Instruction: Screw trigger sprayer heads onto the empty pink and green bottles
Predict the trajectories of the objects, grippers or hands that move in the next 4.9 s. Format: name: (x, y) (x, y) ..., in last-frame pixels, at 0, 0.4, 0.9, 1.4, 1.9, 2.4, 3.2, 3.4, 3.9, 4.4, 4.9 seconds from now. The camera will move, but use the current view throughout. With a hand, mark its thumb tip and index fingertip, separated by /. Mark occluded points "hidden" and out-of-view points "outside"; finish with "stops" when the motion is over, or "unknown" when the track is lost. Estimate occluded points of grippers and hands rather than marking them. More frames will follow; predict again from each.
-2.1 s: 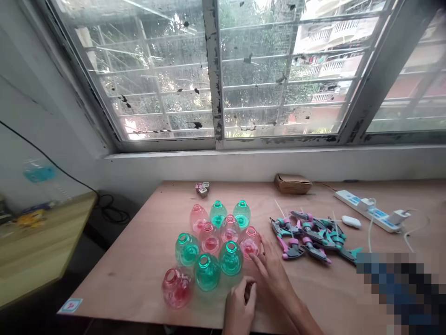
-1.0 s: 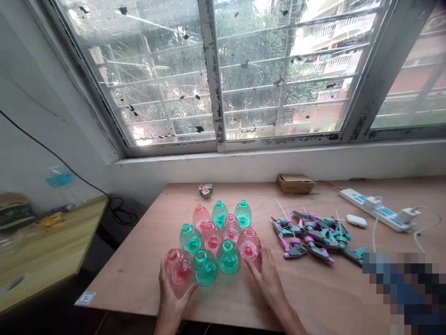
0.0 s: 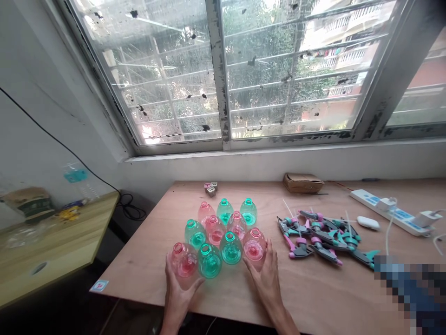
green plastic bottle: (249, 211) (249, 211) (249, 211) (249, 211) (249, 211) (249, 211) (249, 211) (249, 211) (250, 207) (292, 264) (286, 274)
right hand: (247, 256)/(268, 238) (252, 257)/(265, 240) (242, 256)/(269, 236) (246, 253)/(266, 235) (246, 253)/(266, 232) (309, 290)/(302, 276) (286, 274)/(279, 255) (289, 259)/(281, 254) (251, 203)/(251, 197) (293, 272)/(302, 256) (326, 228)/(320, 224)

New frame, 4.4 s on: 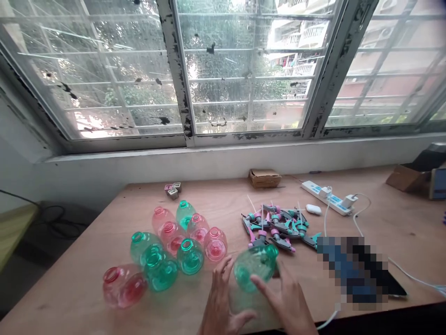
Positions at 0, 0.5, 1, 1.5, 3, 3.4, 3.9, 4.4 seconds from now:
green plastic bottle: (254, 266) (248, 278) (248, 279) (243, 286) (242, 288) (246, 293) (249, 281) (249, 278)
teal and grey trigger sprayer head: hidden hidden (290, 224) (324, 260) (314, 296) (318, 306) (285, 288) (289, 292)
left hand: (253, 310)/(233, 263) (253, 306)/(238, 264) (255, 310)/(240, 265) (236, 295)/(229, 269) (228, 295)/(225, 265) (232, 298)/(226, 264) (245, 309)/(228, 263) (248, 304)/(232, 264)
right hand: (253, 277)/(262, 256) (283, 223)/(278, 220) (288, 222)/(283, 216) (332, 264)/(324, 261) (308, 291)/(299, 278) (312, 299)/(303, 288) (276, 284)/(278, 275) (275, 293)/(274, 281)

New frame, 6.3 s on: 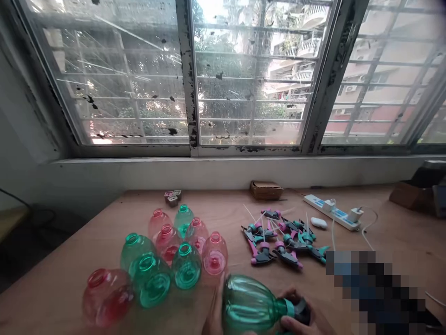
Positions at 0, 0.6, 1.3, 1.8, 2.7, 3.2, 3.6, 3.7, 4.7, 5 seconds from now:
teal and grey trigger sprayer head: hidden (299, 318) (301, 312) (302, 311) (306, 313) (305, 310) (305, 310) (305, 310) (304, 312) (304, 313)
left hand: (248, 325)/(228, 274) outside/(227, 274) (243, 316)/(232, 275) (244, 316)/(229, 274) (247, 321)/(230, 276) (251, 323)/(231, 276) (251, 326)/(231, 274) (255, 331)/(231, 274) outside/(231, 277) (257, 331)/(230, 276)

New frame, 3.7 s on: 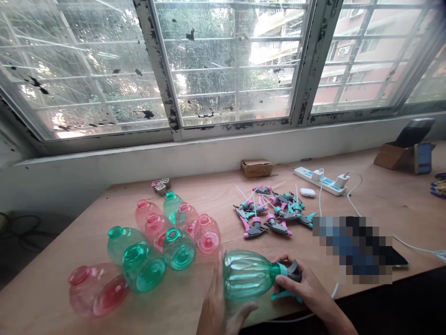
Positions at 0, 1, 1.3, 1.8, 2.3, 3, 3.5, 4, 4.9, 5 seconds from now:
left hand: (246, 297)/(222, 253) (249, 302)/(221, 255) (248, 298)/(221, 254) (243, 294)/(222, 254) (244, 293)/(223, 254) (253, 307)/(221, 253) (254, 303)/(222, 251) (250, 301)/(223, 253) (247, 292)/(225, 255) (247, 291)/(224, 256)

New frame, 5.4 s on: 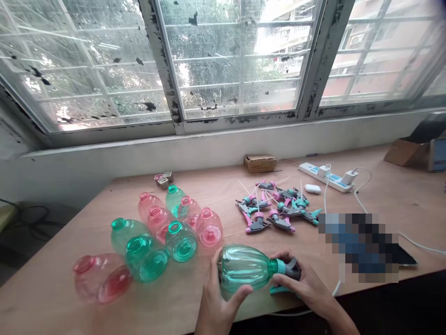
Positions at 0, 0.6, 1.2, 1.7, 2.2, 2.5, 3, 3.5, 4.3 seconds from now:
left hand: (245, 283)/(223, 249) (247, 292)/(223, 248) (247, 293)/(223, 248) (243, 286)/(224, 248) (246, 289)/(223, 247) (242, 285)/(224, 248) (241, 285)/(223, 247) (245, 289)/(224, 248) (242, 286)/(224, 248)

